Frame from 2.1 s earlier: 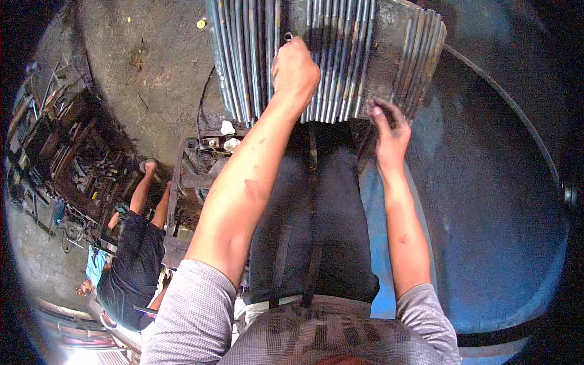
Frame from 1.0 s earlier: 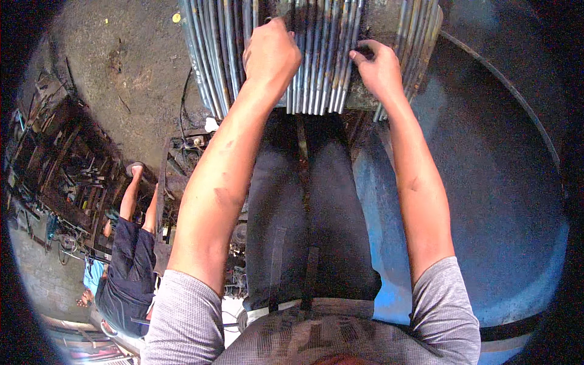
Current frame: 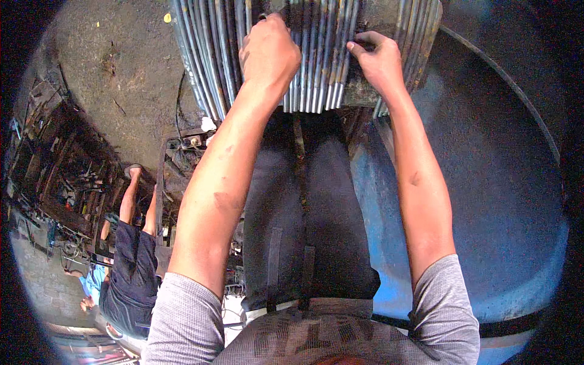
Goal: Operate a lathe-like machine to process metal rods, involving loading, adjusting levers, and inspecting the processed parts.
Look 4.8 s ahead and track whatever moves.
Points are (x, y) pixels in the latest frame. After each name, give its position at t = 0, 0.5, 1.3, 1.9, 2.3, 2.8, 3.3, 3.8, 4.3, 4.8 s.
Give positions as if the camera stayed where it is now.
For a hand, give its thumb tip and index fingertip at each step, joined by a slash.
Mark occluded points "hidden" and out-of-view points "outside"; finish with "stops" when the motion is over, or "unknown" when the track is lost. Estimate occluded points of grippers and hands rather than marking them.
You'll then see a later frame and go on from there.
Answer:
left hand: (288, 30)/(276, 30) (276, 31)/(265, 36) (406, 73)/(381, 62) (397, 69)/(377, 58) (389, 70)/(374, 60) (399, 49)/(382, 42) (399, 55)/(383, 44) (401, 57)/(385, 46) (397, 61)/(381, 51) (397, 63)/(377, 52)
right hand: (349, 44)/(357, 36) (333, 44)/(339, 36) (413, 80)/(415, 74) (409, 77)/(414, 70) (408, 77)/(414, 71) (408, 77)/(414, 70) (409, 77)/(415, 70) stops

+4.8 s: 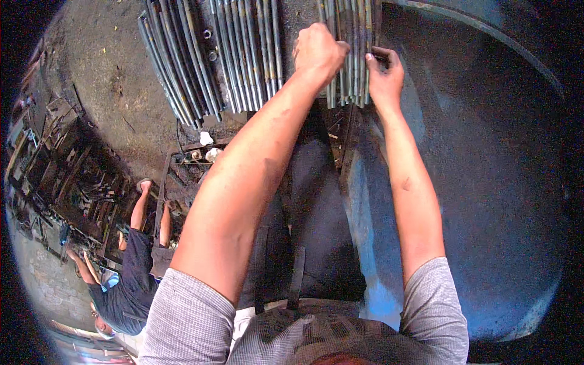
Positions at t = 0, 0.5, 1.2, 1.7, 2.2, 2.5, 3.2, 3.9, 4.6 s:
steel rod with a rusty end: (325, 41) (283, 79) outside outside outside outside outside outside outside
left hand: (343, 46)/(323, 41) (293, 103)/(285, 95) outside outside outside outside outside outside outside
right hand: (369, 55)/(374, 51) (365, 139)/(377, 126) outside/(171, 359) outside outside outside outside outside outside

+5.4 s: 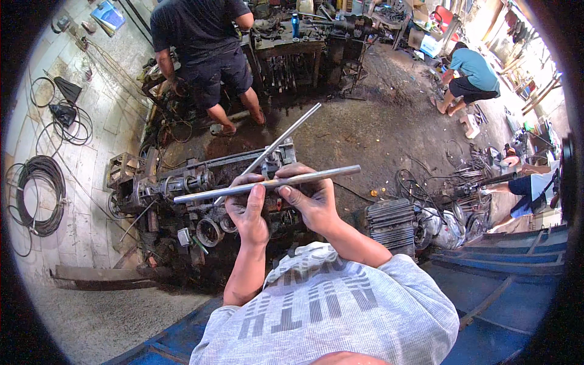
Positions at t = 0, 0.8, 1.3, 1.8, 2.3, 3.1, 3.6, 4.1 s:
steel rod with a rusty end: (268, 184) (266, 201) (266, 197) (267, 199) (266, 205) (261, 200) (256, 201) (292, 197)
left hand: (259, 185)/(257, 178) (257, 206)/(255, 186) (259, 203)/(259, 190) (258, 205)/(259, 193) (258, 210)/(257, 196) (279, 198)/(281, 185) (275, 199)/(275, 187) (310, 196)/(313, 193)
right hand: (278, 191)/(277, 177) (279, 213)/(275, 197) (280, 206)/(280, 189) (278, 212)/(278, 194) (278, 218)/(278, 198) (305, 190)/(301, 172) (300, 191)/(295, 176) (329, 197)/(324, 190)

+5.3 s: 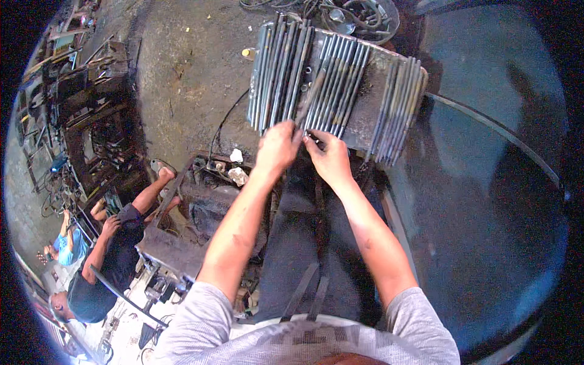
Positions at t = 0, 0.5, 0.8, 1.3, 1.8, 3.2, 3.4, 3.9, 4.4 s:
steel rod with a rusty end: (308, 103) (287, 78) (293, 81) (291, 79) (292, 75) hidden hidden hidden hidden
straight steel rod: (381, 109) (381, 109) (381, 109) (383, 106) (382, 105) (314, 321) outside outside outside
left hand: (300, 131)/(290, 128) (295, 91)/(279, 94) (296, 91)/(282, 88) (287, 87)/(274, 82) (315, 96)/(306, 87) outside/(284, 351) outside outside outside
right hand: (308, 136)/(311, 133) (289, 131)/(290, 118) (314, 132)/(315, 125) (375, 122)/(379, 116) (375, 120)/(384, 121) (484, 305)/(507, 223) outside outside outside

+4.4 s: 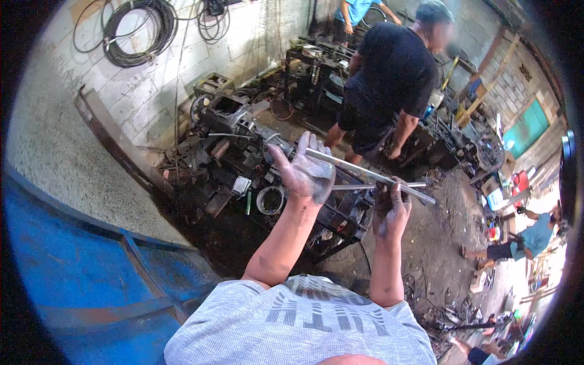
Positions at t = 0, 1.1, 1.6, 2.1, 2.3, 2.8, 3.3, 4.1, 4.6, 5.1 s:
straight steel rod: (372, 175) (415, 172) (410, 163) (417, 170) (406, 175) (366, 247) (382, 240) (372, 223) (363, 208) (340, 197)
left hand: (267, 146)/(311, 134) (413, 168)/(412, 164) (402, 156)/(406, 151) (413, 164)/(416, 157) (403, 167)/(406, 162) (372, 245)/(372, 243) (346, 213)/(345, 211) (345, 195)/(342, 187) (326, 185)/(323, 186) (324, 180)/(323, 181)
right hand: (397, 184)/(393, 177) (423, 174)/(422, 168) (472, 194)/(450, 165) (481, 196)/(461, 159) (450, 199)/(435, 178) (379, 253)/(373, 250) (400, 241)/(395, 240) (383, 224)/(379, 223) (374, 211)/(371, 208) (405, 195)/(405, 183)

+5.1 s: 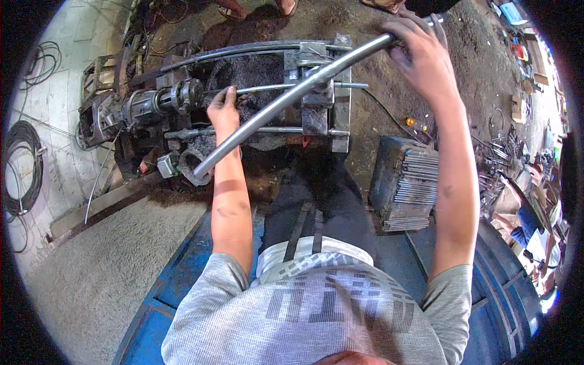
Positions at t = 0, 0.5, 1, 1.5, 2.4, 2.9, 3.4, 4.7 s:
straight steel rod: (278, 88) (285, 85) (290, 82) (294, 83) (294, 83) (294, 83) (294, 83) hidden
long steel clamp handle bar: (312, 82) (318, 81) (296, 100) (301, 91) (302, 66) (299, 72) (295, 76) (278, 103)
left hand: (231, 88)/(234, 87) (239, 85)/(242, 85) (240, 78)/(243, 78) (299, 196)/(284, 160) (245, 147)/(241, 143) (213, 103)/(211, 105) (211, 95)/(209, 98) (135, 196)/(135, 192)
right hand: (398, 51)/(387, 25) (342, 221)/(339, 199) (361, 173)/(355, 150) (348, 85)/(343, 66) (318, 17)/(338, 17) (354, 35)/(375, 48) (355, 35)/(374, 46) (134, 186)/(140, 170)

